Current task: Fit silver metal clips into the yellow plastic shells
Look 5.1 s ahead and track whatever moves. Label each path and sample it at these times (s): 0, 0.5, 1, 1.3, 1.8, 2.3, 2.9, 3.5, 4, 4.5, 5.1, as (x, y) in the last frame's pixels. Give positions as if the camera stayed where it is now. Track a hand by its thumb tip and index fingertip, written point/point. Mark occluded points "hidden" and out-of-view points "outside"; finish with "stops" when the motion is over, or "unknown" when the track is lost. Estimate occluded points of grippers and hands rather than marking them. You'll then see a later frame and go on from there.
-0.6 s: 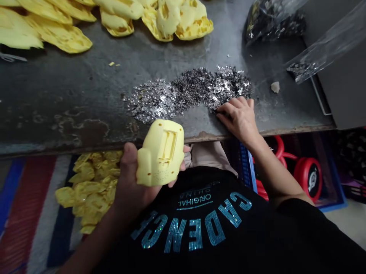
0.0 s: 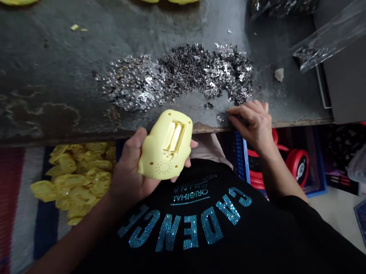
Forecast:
yellow plastic shell: (167, 145) (175, 158) (152, 182) (153, 185) (163, 180) (162, 182) (164, 193) (168, 175) (27, 143) (124, 138) (128, 141)
silver metal clip: (228, 113) (202, 129) (190, 133) (189, 136) (191, 138) (191, 140) hidden hidden hidden hidden hidden
left hand: (145, 122)/(185, 127) (170, 135)/(199, 135) (168, 143)/(197, 144) (169, 144)/(197, 143) (172, 142)/(197, 138) (164, 150)/(202, 134) (187, 173)/(190, 134) (171, 176)/(171, 140) (106, 165)/(107, 124) (124, 149)/(157, 122) (113, 141)/(163, 125)
right hand: (228, 115)/(225, 114) (206, 132)/(206, 131) (194, 138)/(194, 136) (196, 141)/(188, 138) (199, 147)/(190, 142) (203, 145)/(189, 142) (195, 149)/(189, 138) (184, 147)/(186, 132) (194, 98)/(190, 89) (204, 107)/(202, 107) (212, 116)/(204, 115)

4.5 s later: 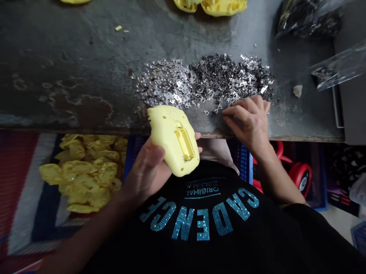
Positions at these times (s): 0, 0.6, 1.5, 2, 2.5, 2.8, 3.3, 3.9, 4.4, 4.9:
yellow plastic shell: (174, 140) (180, 142) (196, 160) (197, 165) (198, 165) (200, 167) (206, 176) (213, 176) (218, 175) (218, 175)
silver metal clip: hidden (225, 122) (205, 146) (203, 156) (206, 156) (209, 158) (219, 166) (229, 169) (228, 165) (226, 165)
left hand: (160, 147)/(183, 124) (156, 139)/(190, 127) (183, 149)/(211, 142) (184, 153)/(215, 141) (183, 157)/(212, 140) (183, 163)/(212, 144) (195, 181)/(212, 140) (208, 187)/(211, 138) (212, 183)/(215, 139) (214, 183)/(215, 139)
right hand: (225, 114)/(222, 113) (231, 122)/(223, 120) (211, 154)/(209, 149) (215, 164)/(204, 158) (219, 165)/(207, 159) (221, 166)/(207, 160) (232, 168)/(221, 170) (235, 175)/(228, 172) (233, 166)/(231, 167) (232, 168)/(228, 166)

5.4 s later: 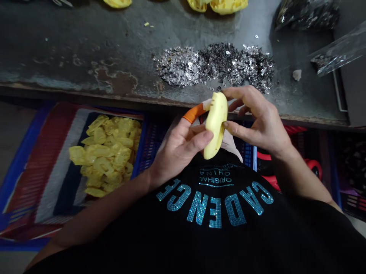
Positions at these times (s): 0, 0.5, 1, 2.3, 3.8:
yellow plastic shell: (216, 126) (208, 113) (158, 105) (185, 118) (200, 118)
silver metal clip: hidden hidden hidden (195, 97) (206, 113)
left hand: (210, 128)/(211, 102) (199, 134)/(202, 120) (138, 103)/(162, 92) (170, 104)/(197, 104) (192, 110)/(204, 104)
right hand: (222, 123)/(219, 99) (207, 119)/(207, 90) (203, 88)/(199, 86) (197, 95)/(202, 101) (204, 114)/(201, 92)

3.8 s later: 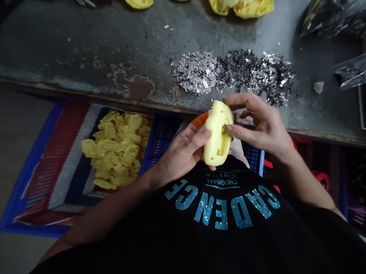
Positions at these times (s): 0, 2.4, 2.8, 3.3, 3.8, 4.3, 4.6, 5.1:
yellow plastic shell: hidden (258, 23) (213, 123) (202, 137) (199, 137) (195, 132) (198, 132) (202, 133)
left hand: (214, 129)/(221, 116) (180, 97)/(188, 98) (202, 101)/(223, 111) (194, 110)/(218, 120) (194, 112)/(223, 145) (188, 105)/(214, 117) (188, 107)/(217, 116) (196, 109)/(218, 118)
right hand: (223, 130)/(221, 106) (282, 19)/(286, 28) (227, 141)/(216, 141) (251, 103)/(247, 101) (244, 107)/(244, 108) (250, 105)/(246, 104) (238, 108)/(237, 112) (257, 104)/(254, 102)

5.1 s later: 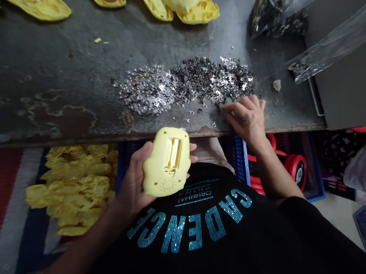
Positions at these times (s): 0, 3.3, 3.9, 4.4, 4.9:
yellow plastic shell: (167, 161) (185, 177) (200, 160) (198, 170) (194, 169)
silver metal clip: (223, 110) (194, 149) hidden hidden hidden
left hand: (151, 138)/(183, 138) (174, 147)/(199, 137) (202, 187)/(199, 151) (179, 184)/(178, 143) unknown
right hand: (225, 111)/(222, 110) (204, 153)/(195, 150) (203, 153)/(202, 142) (196, 157)/(200, 143) (216, 125)/(217, 124)

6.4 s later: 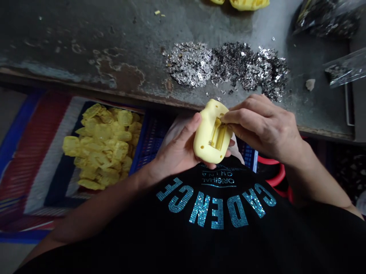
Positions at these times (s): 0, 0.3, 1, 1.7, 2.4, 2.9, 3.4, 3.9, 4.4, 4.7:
yellow plastic shell: (213, 132) (214, 129) (221, 133) (207, 113) (197, 119) (196, 118) (205, 128) (211, 135) (211, 134) (209, 130)
silver metal clip: hidden hidden hidden hidden hidden hidden (213, 110) (217, 116) (214, 119) (217, 117)
left hand: (206, 114)/(227, 120) (205, 111)/(226, 118) (219, 135)/(221, 113) (198, 126)/(200, 109) (182, 112)/(203, 111) (182, 111)/(202, 110) (194, 114)/(216, 120) (198, 115)/(224, 125) (202, 118)/(223, 123) (195, 113)/(223, 122)
right hand: (228, 128)/(220, 125) (233, 125)/(225, 124) (223, 132)/(221, 104) (226, 111)/(227, 92) (229, 95)/(225, 97) (221, 96)/(216, 100) (212, 110)/(210, 113) (206, 131)/(218, 110) (205, 131)/(220, 113) (216, 120)/(219, 118)

